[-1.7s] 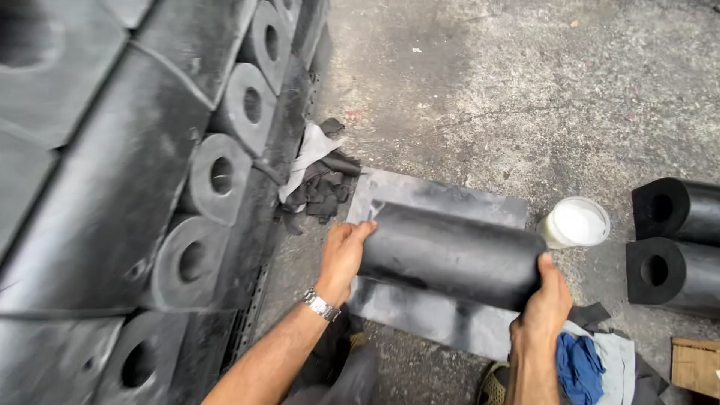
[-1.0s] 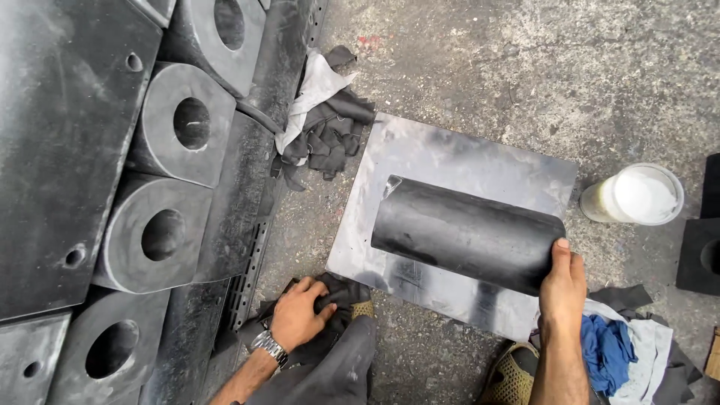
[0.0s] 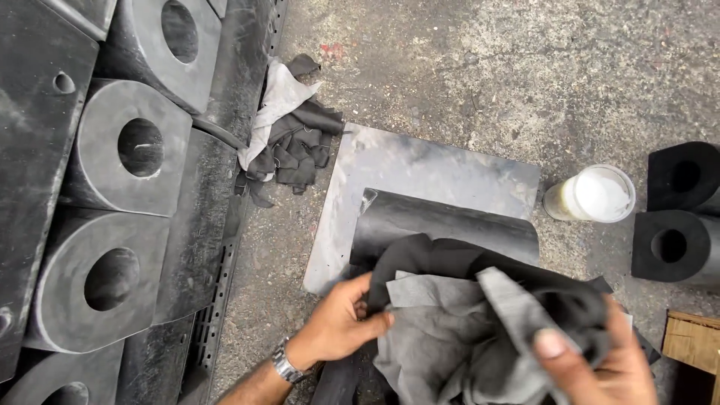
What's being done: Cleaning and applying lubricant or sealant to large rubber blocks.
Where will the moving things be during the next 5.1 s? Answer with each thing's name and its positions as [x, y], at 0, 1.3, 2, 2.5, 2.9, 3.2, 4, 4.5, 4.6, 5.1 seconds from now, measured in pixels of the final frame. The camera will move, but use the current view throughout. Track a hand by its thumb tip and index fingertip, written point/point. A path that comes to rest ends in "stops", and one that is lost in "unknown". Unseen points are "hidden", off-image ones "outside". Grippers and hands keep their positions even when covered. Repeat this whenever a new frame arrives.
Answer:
black D-shaped rubber block: [446, 231] [446, 231] [446, 231] [446, 231] [446, 231] [469, 231] [460, 235] [461, 249] [458, 250] [465, 242]
grey and black wiping rag: [484, 326] [448, 226] [454, 263] [497, 311] [541, 250] [550, 264] [356, 279] [365, 234] [358, 268] [332, 288]
left hand: [391, 321]/[399, 288] [426, 201]/[422, 188] [406, 298]/[438, 286] [363, 326]/[364, 314] [385, 249]/[374, 226] [440, 248]/[423, 206] [321, 296]/[319, 249] [352, 233]/[348, 212] [350, 268]/[341, 245] [314, 286]/[314, 272]
right hand: [545, 336]/[562, 299] [439, 195]/[448, 206] [427, 297]/[463, 289] [514, 322]/[516, 309] [592, 241]/[576, 223] [529, 248]/[527, 234] [463, 290]/[455, 264] [531, 237]/[552, 251] [536, 240]/[556, 255] [540, 245]/[538, 269]

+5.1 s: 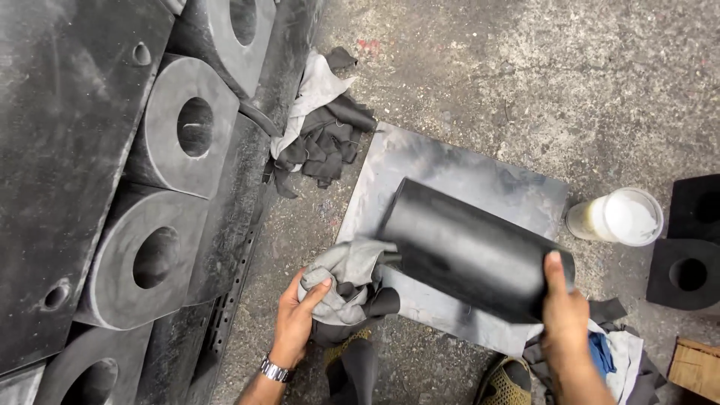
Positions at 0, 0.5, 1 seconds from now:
black D-shaped rubber block: [477, 250] [457, 205] [468, 226]
grey and black wiping rag: [349, 287] [498, 273] [381, 245]
left hand: [328, 283]/[327, 269] [500, 301]/[533, 286] [355, 239]/[361, 214]
right hand: [554, 259]/[549, 283] [545, 249]/[518, 245] [541, 254]/[518, 249]

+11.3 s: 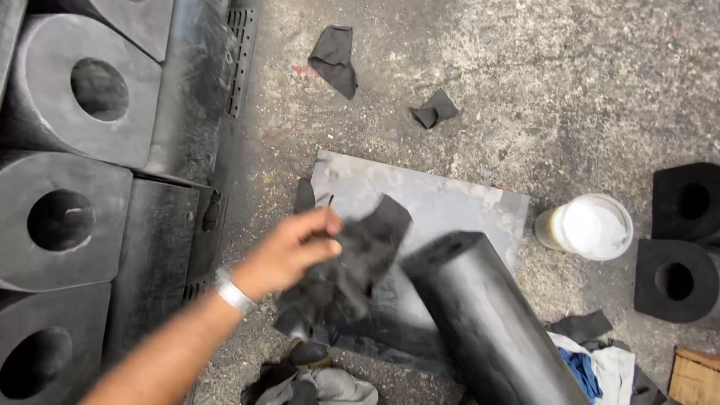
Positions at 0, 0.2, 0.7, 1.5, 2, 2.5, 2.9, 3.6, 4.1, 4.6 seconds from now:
black D-shaped rubber block: hidden hidden hidden [493, 330] [375, 282] [412, 322] stops
bunch of dark and light grey cloth scraps: [343, 268] [339, 264] [372, 156] [266, 147] stops
blue cloth: [581, 372] [581, 372] [581, 372] [581, 372] [581, 372] outside outside outside outside outside
left hand: [337, 249]/[334, 239] [379, 293]/[386, 280] [414, 148]/[415, 139] [453, 303]/[436, 271] [315, 270]/[315, 252] [414, 353]/[408, 337] outside/[533, 364] outside/[545, 403] outside/[515, 381] outside

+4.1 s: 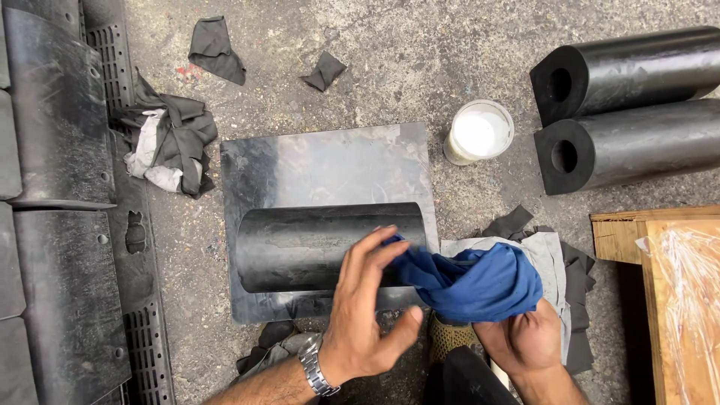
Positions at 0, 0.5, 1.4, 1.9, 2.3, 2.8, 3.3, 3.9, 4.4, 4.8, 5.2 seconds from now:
black D-shaped rubber block: [330, 246] [330, 246] [330, 246] [330, 246] [330, 246] [330, 246] [326, 244] [323, 231] [332, 214] stops
blue cloth: [472, 281] [411, 288] [436, 284] [458, 287] [522, 168] [472, 133] [472, 135] [504, 145] [327, 237] [339, 215] [349, 202]
left hand: [417, 292]/[403, 248] [427, 316]/[418, 295] [423, 291]/[428, 263] [430, 287]/[424, 279] [377, 306]/[367, 305] [233, 256]/[234, 253] [256, 244]/[267, 242] [253, 232]/[263, 231] [236, 243]/[260, 229] [226, 248]/[266, 232] [235, 249]/[268, 233]
right hand: [518, 274]/[479, 259] [500, 269]/[493, 224] [482, 272]/[448, 263] [480, 276]/[437, 245] [512, 154]/[523, 142] [484, 135]/[477, 128] [484, 140]/[477, 129] [510, 145]/[502, 114] [270, 256]/[251, 222] [293, 207]/[298, 189] [337, 191]/[338, 170]

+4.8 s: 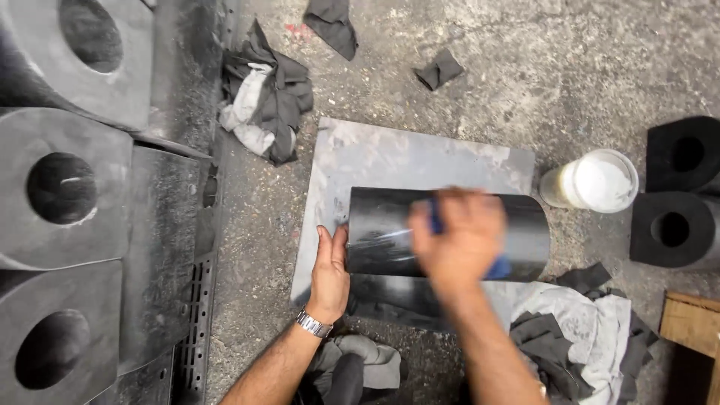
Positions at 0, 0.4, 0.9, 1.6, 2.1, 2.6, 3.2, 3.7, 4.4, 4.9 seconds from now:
black D-shaped rubber block: [446, 234] [442, 228] [440, 235] [440, 238] [453, 244] [452, 265] [447, 221] [450, 207] [451, 208] [443, 218]
blue cloth: [464, 239] [477, 228] [496, 204] [504, 221] [511, 239] [527, 245] [460, 223] [395, 201] [373, 255] [374, 258]
left hand: [316, 231]/[347, 223] [321, 233]/[345, 223] [360, 247]/[349, 223] [386, 261]/[359, 230] [353, 252]/[361, 226] [351, 229]/[360, 230] [327, 196]/[340, 191] [337, 214]/[344, 202] [346, 220]/[364, 217] [347, 232]/[357, 232]
right hand: [414, 215]/[426, 199] [466, 213]/[477, 192] [466, 176]/[473, 178] [417, 179]/[418, 181] [496, 239]/[503, 220] [509, 240]/[519, 222] [426, 230]/[431, 207] [394, 231]/[390, 203] [397, 268]/[395, 241] [376, 288]/[368, 261]

